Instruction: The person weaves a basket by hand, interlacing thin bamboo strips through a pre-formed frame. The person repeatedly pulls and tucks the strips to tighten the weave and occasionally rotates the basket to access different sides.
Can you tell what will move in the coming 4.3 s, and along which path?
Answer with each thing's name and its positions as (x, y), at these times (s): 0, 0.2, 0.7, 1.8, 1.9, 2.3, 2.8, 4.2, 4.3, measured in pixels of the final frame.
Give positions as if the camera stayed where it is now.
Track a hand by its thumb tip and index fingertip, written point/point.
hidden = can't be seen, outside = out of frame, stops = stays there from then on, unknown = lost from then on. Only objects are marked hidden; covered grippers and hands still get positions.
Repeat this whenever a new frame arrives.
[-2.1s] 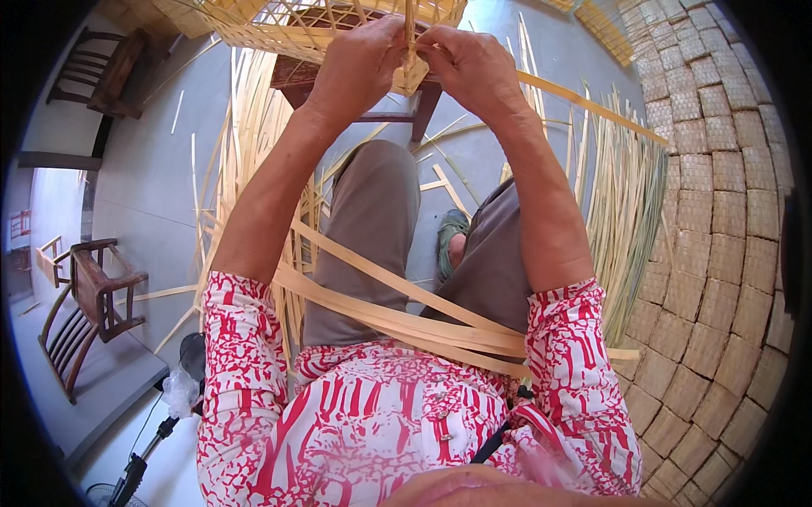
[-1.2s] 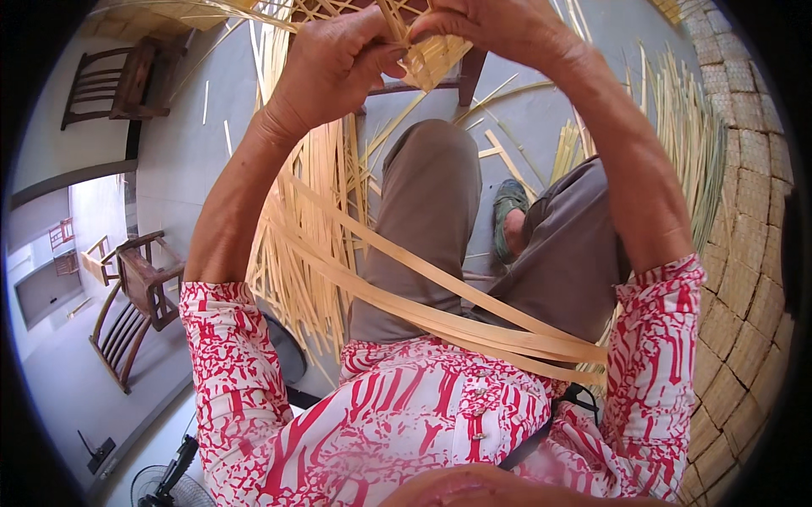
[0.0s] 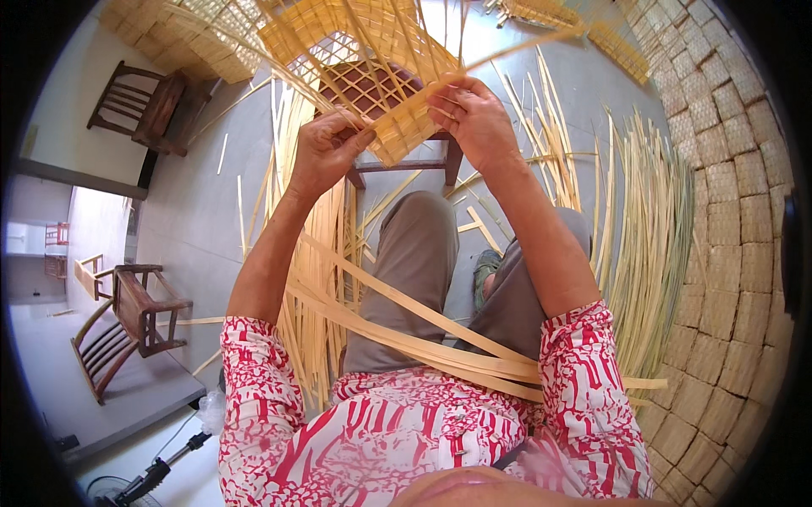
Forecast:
woven bamboo basket: (368, 63) (362, 69) (359, 62) (370, 71) (371, 72) (366, 81) (357, 95) (371, 112) (370, 114)
flat bamboo strip: (476, 66) (444, 101) (451, 107) (434, 50) (459, 75) (481, 81) (533, 108) stops
left hand: (372, 132)/(371, 130) (381, 130)/(376, 125) (388, 136)/(383, 124) (380, 124)/(376, 120) (381, 126)/(376, 123) (339, 136)/(334, 127) (309, 129)/(281, 92) (400, 117)/(402, 110) (399, 117)/(401, 110)
right hand: (460, 87)/(446, 84) (464, 73)/(454, 75) (390, 101)/(399, 111) (505, 49)/(484, 65) (494, 54)/(478, 72) (447, 92)/(474, 50) (453, 103)/(444, 95) (419, 117)/(414, 111) (415, 119)/(417, 113)

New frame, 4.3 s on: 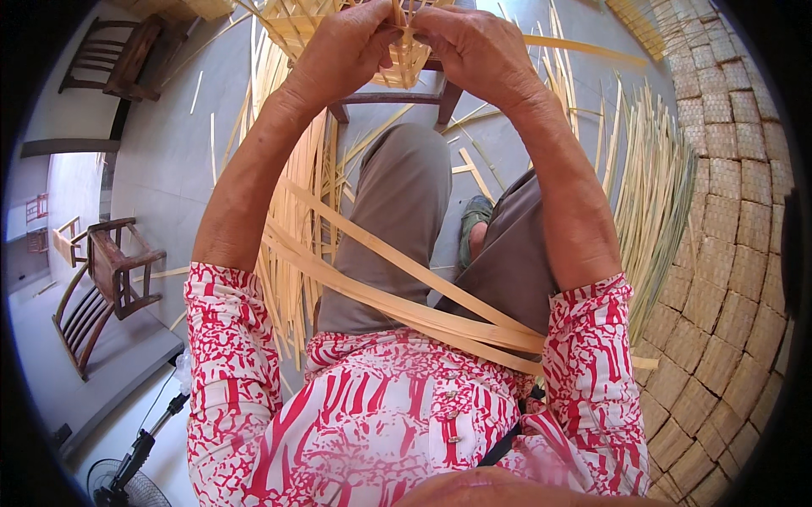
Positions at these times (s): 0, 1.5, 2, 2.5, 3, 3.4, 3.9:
woven bamboo basket: (362, 28) (344, 28) outside outside outside outside outside
flat bamboo strip: (558, 43) (383, 67) outside outside outside outside outside
left hand: (397, 34)/(399, 27) (360, 77)/(362, 61) (334, 48)/(330, 44) (349, 46)/(339, 37) (352, 30)/(343, 23) (352, 32)/(344, 26) (346, 30)/(342, 23)
right hand: (418, 36)/(420, 30) (392, 59)/(406, 51) (420, 19)/(409, 10) (346, 29)/(336, 23) outside outside outside

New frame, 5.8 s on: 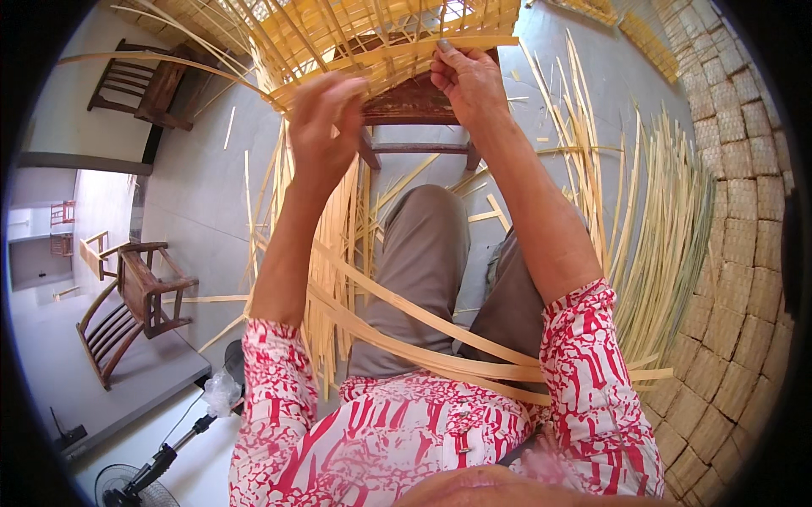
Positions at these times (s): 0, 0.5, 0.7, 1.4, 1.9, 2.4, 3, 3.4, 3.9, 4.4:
woven bamboo basket: (381, 38) (390, 30) (392, 26) (382, 22) (376, 40) (380, 60) (378, 71) (368, 56) (356, 59) (366, 58)
flat bamboo strip: (406, 49) (424, 66) (433, 80) (446, 56) (422, 54) (411, 65) (415, 81) (416, 82) (394, 69) (421, 69)
left hand: (348, 93)/(336, 75) (376, 73)/(375, 58) (379, 76)/(377, 68) (393, 61)/(389, 59) (395, 50)/(395, 49) (386, 66)/(374, 66) (396, 92)/(393, 79) (394, 84)/(385, 67) (389, 76)/(387, 68) (394, 67)/(389, 61)
right hand: (441, 40)/(441, 45) (432, 67)/(428, 59) (415, 73)/(408, 56) (422, 40)/(414, 46) (422, 43)/(429, 47) (449, 56)/(442, 64) (433, 81)/(426, 92) (447, 82)/(442, 70) (408, 80)/(399, 40) (464, 62)/(445, 58)

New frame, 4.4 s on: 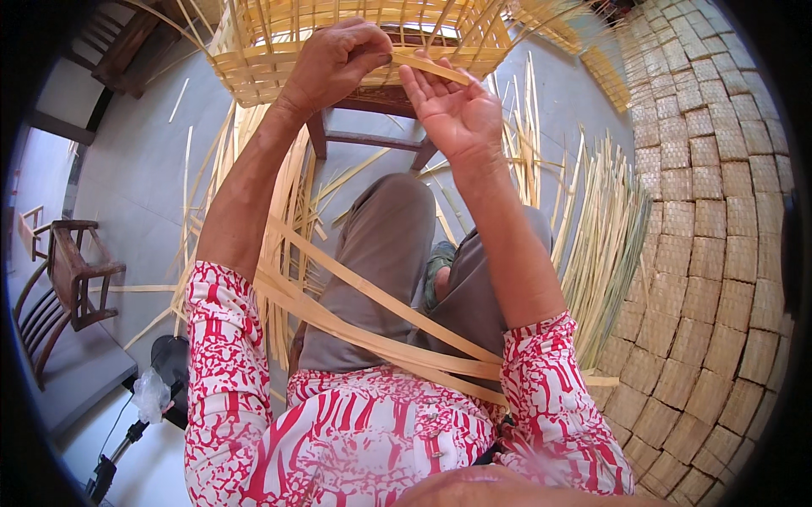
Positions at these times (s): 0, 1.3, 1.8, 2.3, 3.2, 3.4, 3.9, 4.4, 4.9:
woven bamboo basket: (362, 38) (360, 41) (349, 45) (382, 71) (394, 74) (403, 104) (391, 57) stops
flat bamboo strip: (412, 61) (412, 44) (414, 44) (418, 91) hidden hidden hidden hidden hidden
flat bamboo strip: (387, 302) (387, 302) (387, 302) (387, 302) (387, 302) (387, 302) (355, 286) (367, 179) (431, 201)
left hand: (385, 53)/(382, 46) (390, 40)/(387, 36) (381, 36)/(375, 30) (390, 102)/(397, 80) (242, 62)/(238, 42) (273, 119)/(268, 101) (314, 242)/(304, 227) (360, 193)/(337, 166) (400, 173)/(389, 146)
right hand: (457, 63)/(439, 56) (489, 51)/(484, 46) (463, 61)/(464, 36) (478, 80)/(475, 85) (484, 75)/(478, 83) (505, 93)/(502, 80) (416, 273)/(408, 272) (535, 226)/(527, 232) (511, 203)/(505, 206)

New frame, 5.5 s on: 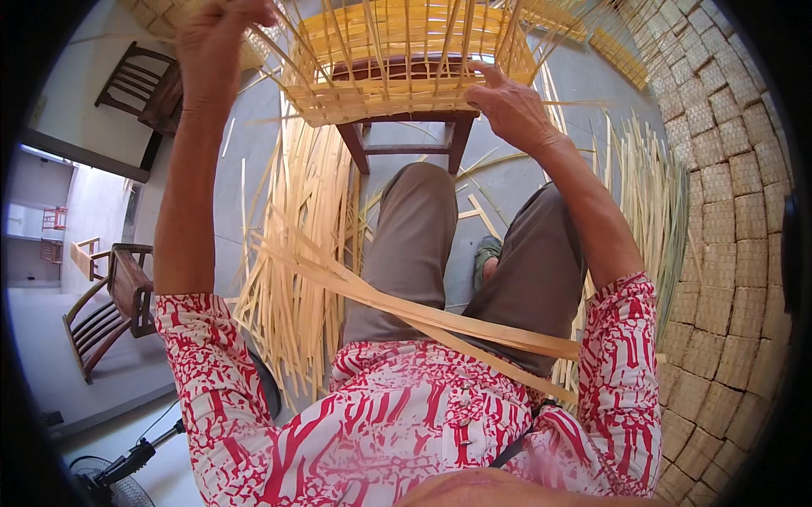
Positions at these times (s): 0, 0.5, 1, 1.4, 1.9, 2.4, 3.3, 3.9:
woven bamboo basket: (406, 61) (403, 52) (407, 51) (413, 50) (411, 50) (408, 48) (392, 43) (390, 41)
flat bamboo strip: (425, 106) (417, 65) (443, 70) (443, 71) (500, 98) (506, 100) (572, 111) outside
left hand: (249, 4)/outside (341, 12)/(354, 0) (427, 7)/outside (488, 16)/(477, 6) (472, 23)/(455, 11) (497, 24)/(488, 19) (456, 21)/(471, 19) (440, 29)/(466, 29)
right hand: (482, 98)/(475, 96) (451, 78)/(450, 79) (440, 77)/(439, 79) (430, 76)/(428, 76) (423, 81)/(418, 78) (416, 77)/(414, 75) (673, 200)/(668, 193) (667, 125)/(658, 112)

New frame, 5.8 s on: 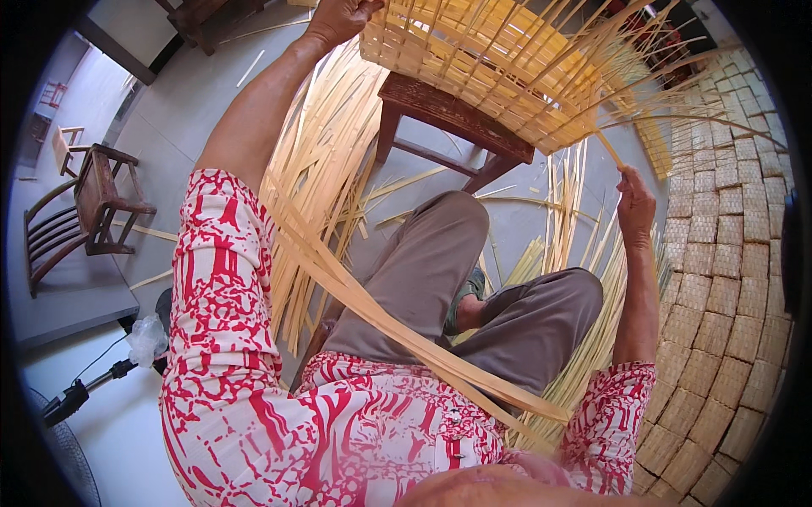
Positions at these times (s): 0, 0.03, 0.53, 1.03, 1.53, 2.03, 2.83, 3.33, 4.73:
woven bamboo basket: (488, 63) (485, 64) (504, 80) (518, 93) (505, 79) (512, 86) (519, 87) (519, 80) (531, 85)
flat bamboo strip: (590, 129) (587, 128) (599, 139) (590, 141) (585, 144) (581, 147) (585, 149) stops
left hand: (376, 6)/(379, 1) (374, 4)/outside (440, 29)/(442, 17) (448, 37)/(446, 39) (456, 79)/(457, 67) (440, 68)/(438, 65) (464, 77)/(464, 79) (461, 49)/(468, 55) (466, 50)/(471, 53)
right hand: (628, 182)/(621, 168) (626, 179)/(621, 167) (609, 152)/(604, 148) (597, 151)/(594, 148) (593, 152)/(590, 151) (591, 153)/(586, 153) (593, 155)/(588, 152) (593, 155)/(587, 153) (597, 161)/(591, 157)

